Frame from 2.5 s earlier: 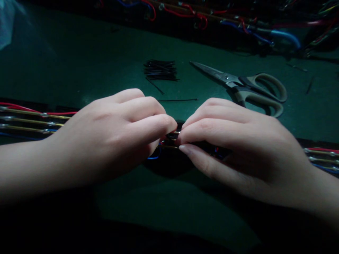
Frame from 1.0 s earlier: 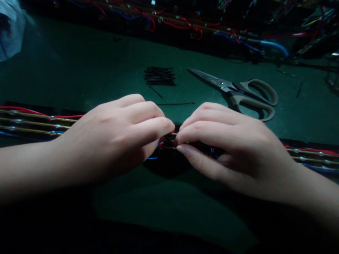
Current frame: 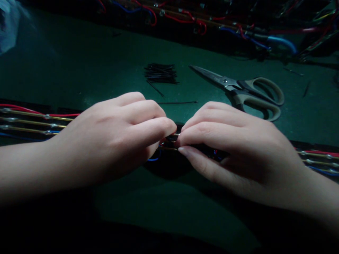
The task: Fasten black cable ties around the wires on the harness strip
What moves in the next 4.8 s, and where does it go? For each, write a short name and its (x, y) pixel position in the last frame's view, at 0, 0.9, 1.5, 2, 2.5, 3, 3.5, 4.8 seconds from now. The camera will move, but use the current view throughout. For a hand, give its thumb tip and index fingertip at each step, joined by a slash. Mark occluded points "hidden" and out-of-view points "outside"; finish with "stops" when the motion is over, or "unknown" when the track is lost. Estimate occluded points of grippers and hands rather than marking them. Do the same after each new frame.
black cable tie: (177, 103) (177, 103) (177, 103) (177, 103) (177, 103) (177, 103) (177, 103) (174, 109)
left hand: (157, 134)/(162, 139) (157, 134)/(163, 139) (156, 134)/(163, 140) (154, 133)/(163, 139) (158, 134)/(161, 139) (158, 134)/(158, 140) (161, 132)/(163, 130) (163, 139)/(155, 123)
right hand: (183, 145)/(180, 156) (181, 145)/(180, 155) (181, 145)/(180, 157) (181, 145)/(179, 155) (181, 146)/(177, 154) (182, 145)/(179, 156) (182, 146)/(181, 158) (200, 176)/(240, 197)

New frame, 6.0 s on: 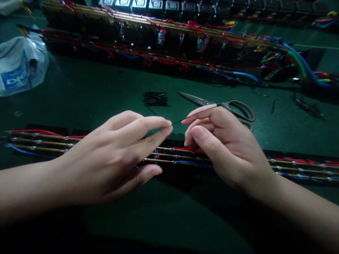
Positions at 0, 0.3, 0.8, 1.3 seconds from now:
black cable tie: (195, 114) (189, 122) hidden hidden
left hand: (151, 162)/(172, 133) (157, 161)/(171, 142) (158, 153)/(167, 143) (154, 152)/(160, 152)
right hand: (187, 126)/(184, 129) (193, 119)/(188, 132) (194, 120)/(182, 135) (175, 166)/(161, 165)

